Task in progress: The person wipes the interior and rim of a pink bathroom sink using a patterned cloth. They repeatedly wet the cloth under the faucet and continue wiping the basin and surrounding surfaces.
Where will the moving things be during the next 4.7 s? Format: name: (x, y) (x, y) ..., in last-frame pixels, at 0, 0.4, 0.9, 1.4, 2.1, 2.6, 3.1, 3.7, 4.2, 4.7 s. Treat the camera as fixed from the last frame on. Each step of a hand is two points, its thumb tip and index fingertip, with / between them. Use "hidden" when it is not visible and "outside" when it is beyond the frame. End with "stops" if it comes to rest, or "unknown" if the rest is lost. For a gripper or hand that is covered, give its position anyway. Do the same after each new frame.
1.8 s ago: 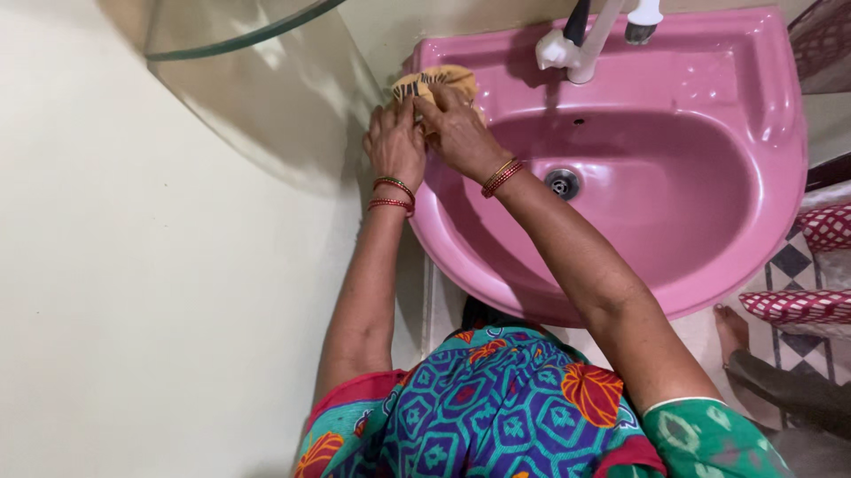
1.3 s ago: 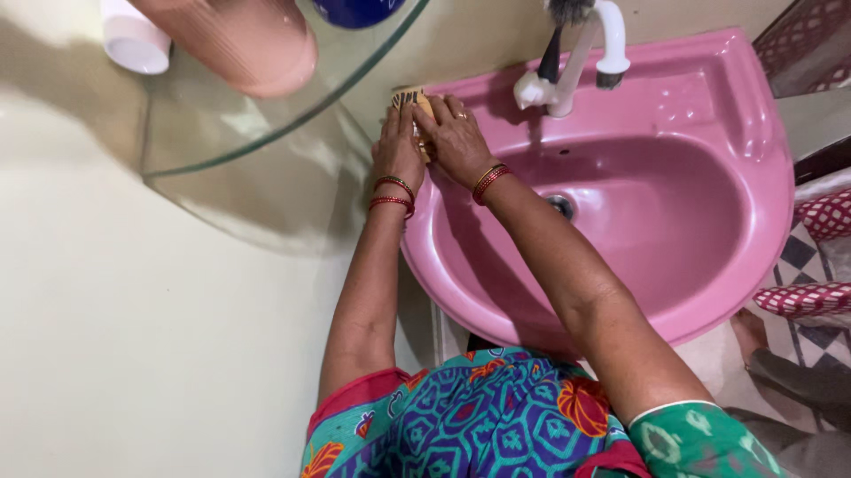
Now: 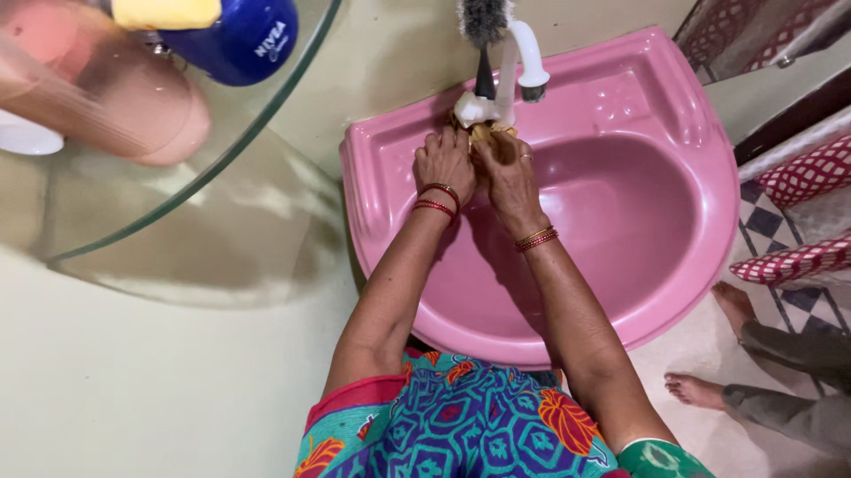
yellow patterned cloth: (481, 134) (527, 124) (538, 112) (550, 91) (553, 53) (561, 84) (567, 80) (560, 59) (616, 28) (595, 50)
left hand: (462, 160)/(458, 130) (503, 165)/(508, 120) (503, 143)/(508, 107) (507, 153)/(518, 121) (507, 147)/(512, 123) (505, 152)/(519, 109) (507, 153)/(521, 116) (514, 149)/(528, 104) (561, 92)/(571, 43) (556, 76)/(574, 32)
right hand: (491, 171)/(472, 137) (541, 137)/(539, 126) (531, 130)/(546, 111) (552, 107)/(552, 81) (536, 107)/(540, 70) (545, 126)/(545, 107) (548, 111)/(552, 94) (542, 106)/(544, 70) (594, 76)/(608, 38) (579, 77)/(592, 52)

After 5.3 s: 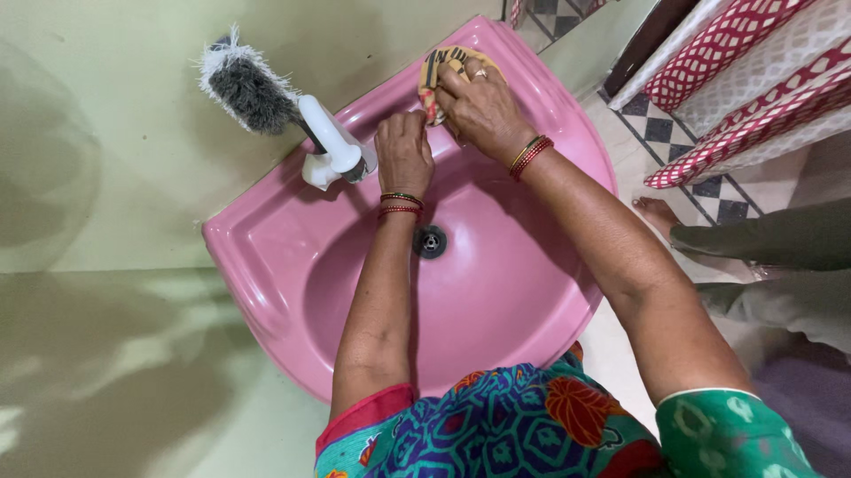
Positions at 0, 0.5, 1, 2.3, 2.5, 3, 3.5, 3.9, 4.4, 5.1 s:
yellow patterned cloth: (449, 76) (497, 61) (495, 33) (490, 43) (508, 62) (505, 48) (497, 38) (506, 44) (491, 42) (513, 95)
left hand: (422, 131)/(421, 113) (435, 139)/(436, 105) (502, 107)/(483, 37) (502, 148)/(481, 73) (504, 150)/(485, 72) (515, 154)/(491, 67) (506, 148)/(486, 66) (486, 134)/(471, 56) (479, 136)/(466, 59) (467, 137)/(464, 64)
right hand: (450, 109)/(439, 85) (516, 67)/(504, 44) (498, 42)/(505, 1) (490, 65)/(502, 14) (508, 80)/(524, 32) (502, 64)/(524, 19) (501, 57)/(515, 22) (501, 76)/(511, 27) (485, 92)/(483, 61) (521, 124)/(519, 105)

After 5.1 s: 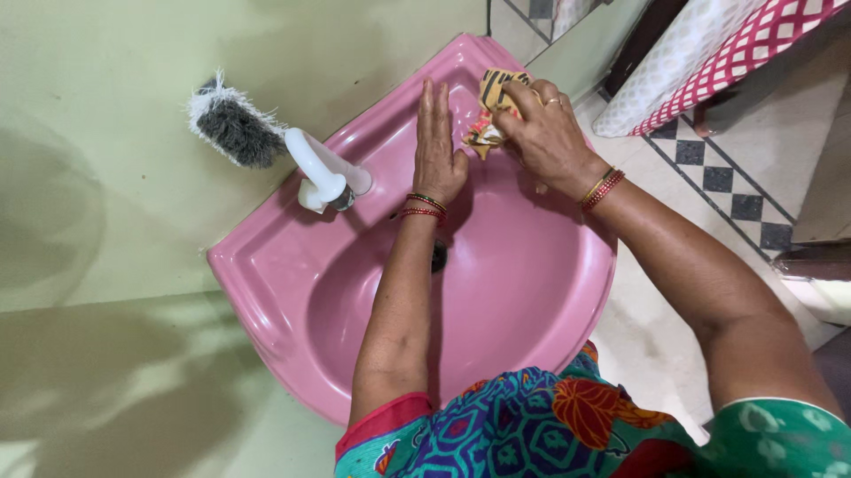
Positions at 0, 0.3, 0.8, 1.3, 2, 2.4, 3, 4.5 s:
yellow patterned cloth: (495, 106) (479, 58) (481, 63) (511, 102) (498, 109) (493, 103) (475, 96) (447, 95)
left hand: (454, 152)/(441, 82) (459, 157)/(466, 95) (469, 164)/(475, 104) (465, 158)/(464, 93) (471, 188)/(485, 133) (475, 193)/(476, 126) (459, 174)/(446, 112) (483, 198)/(471, 158)
right hand: (506, 134)/(502, 115) (483, 62)/(492, 31) (484, 66)/(498, 28) (512, 120)/(522, 75) (489, 101)/(499, 70) (493, 114)/(499, 78) (469, 133)/(460, 103) (443, 137)/(430, 98)

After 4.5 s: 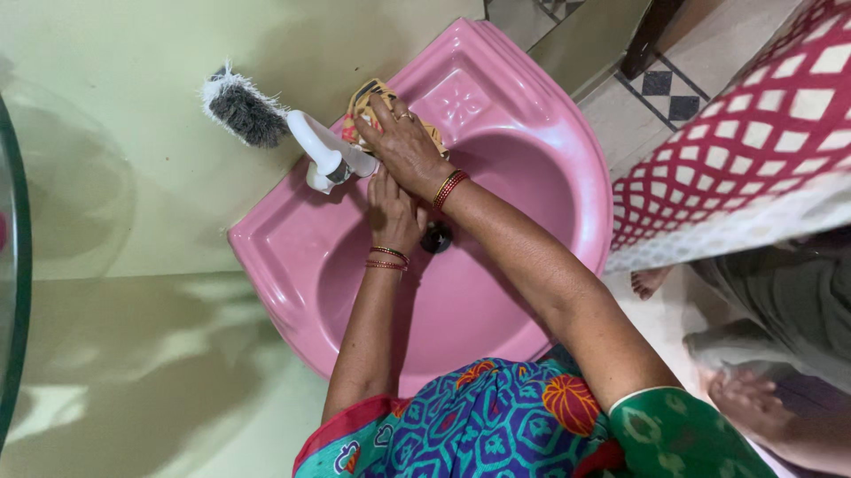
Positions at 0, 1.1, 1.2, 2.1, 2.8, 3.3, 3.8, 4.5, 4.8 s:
yellow patterned cloth: (376, 110) (397, 126) (399, 124) (460, 107) (441, 102) (418, 149) (415, 164) (403, 147) (425, 130)
left hand: (419, 202)/(404, 166) (413, 204)/(412, 189) (412, 203)/(411, 187) (407, 207)/(411, 183) (405, 205)/(409, 182) (404, 202)/(399, 168) (405, 206)/(393, 166) (409, 211)/(396, 172) (408, 214)/(398, 173)
right hand: (376, 147)/(359, 113) (399, 159)/(392, 148) (400, 157)/(396, 146) (468, 124)/(463, 110) (455, 108)/(448, 94) (432, 176)/(415, 145) (426, 194)/(411, 162) (396, 163)/(384, 153) (420, 130)/(411, 125)

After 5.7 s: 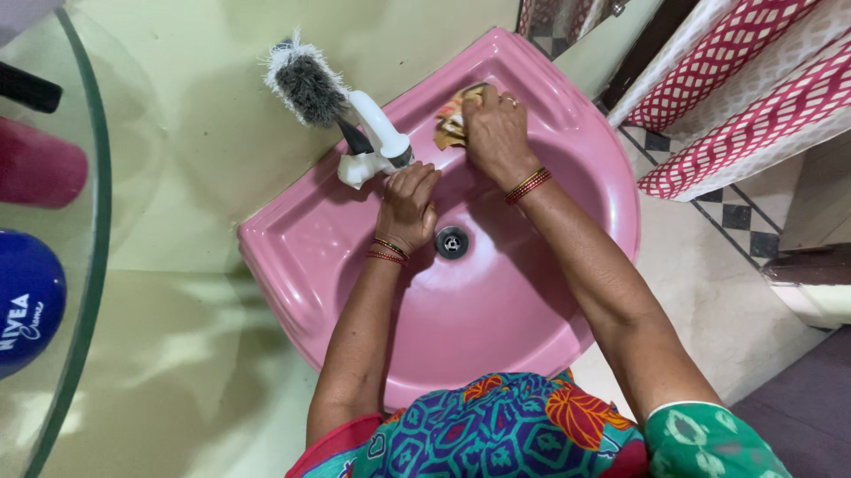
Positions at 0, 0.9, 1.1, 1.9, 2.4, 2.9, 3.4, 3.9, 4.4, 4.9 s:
yellow patterned cloth: (463, 117) (460, 89) (437, 106) (503, 98) (482, 91) (498, 80) (513, 80) (473, 88) (502, 132) (490, 86)
left hand: (430, 208)/(435, 171) (428, 210)/(436, 180) (429, 211)/(436, 179) (425, 205)/(435, 179) (471, 143)/(467, 88) (472, 146)/(477, 95) (472, 144)/(477, 99) (445, 140)/(441, 87) (441, 142)/(452, 104) (447, 145)/(458, 113)
right hand: (465, 128)/(467, 109) (455, 105)/(461, 88) (440, 132)/(440, 111) (495, 106)/(513, 91) (486, 95)/(482, 70) (500, 76)/(508, 50) (516, 72)/(524, 55) (469, 117)/(475, 99) (500, 161)/(497, 140) (488, 90)/(501, 58)

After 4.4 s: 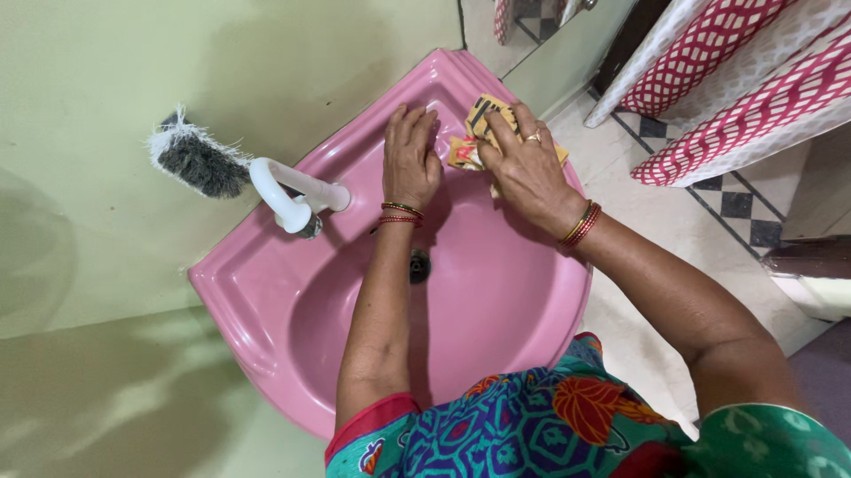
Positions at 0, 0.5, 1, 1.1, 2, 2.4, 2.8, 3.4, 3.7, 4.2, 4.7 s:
yellow patterned cloth: (488, 134) (468, 86) (516, 137) (489, 117) (494, 159) (490, 161) (523, 172) (537, 160) (546, 188) (511, 165) (473, 167)
left hand: (425, 153)/(430, 111) (431, 155)/(438, 120) (433, 158)/(441, 123) (435, 160)/(441, 119) (427, 162)/(431, 134) (437, 195)/(427, 154) (472, 308)/(463, 279) (413, 346)/(393, 323) (416, 342)/(395, 321) (417, 343)/(393, 321) (421, 341)/(399, 322)
right hand: (490, 164)/(483, 144) (467, 92)/(475, 55) (512, 143)/(527, 105) (489, 120)/(505, 85) (498, 194)/(485, 167) (488, 187)/(505, 128) (530, 204)/(523, 169) (547, 178)/(548, 142) (544, 212)/(540, 181) (515, 181)/(500, 161) (463, 187)/(457, 168)

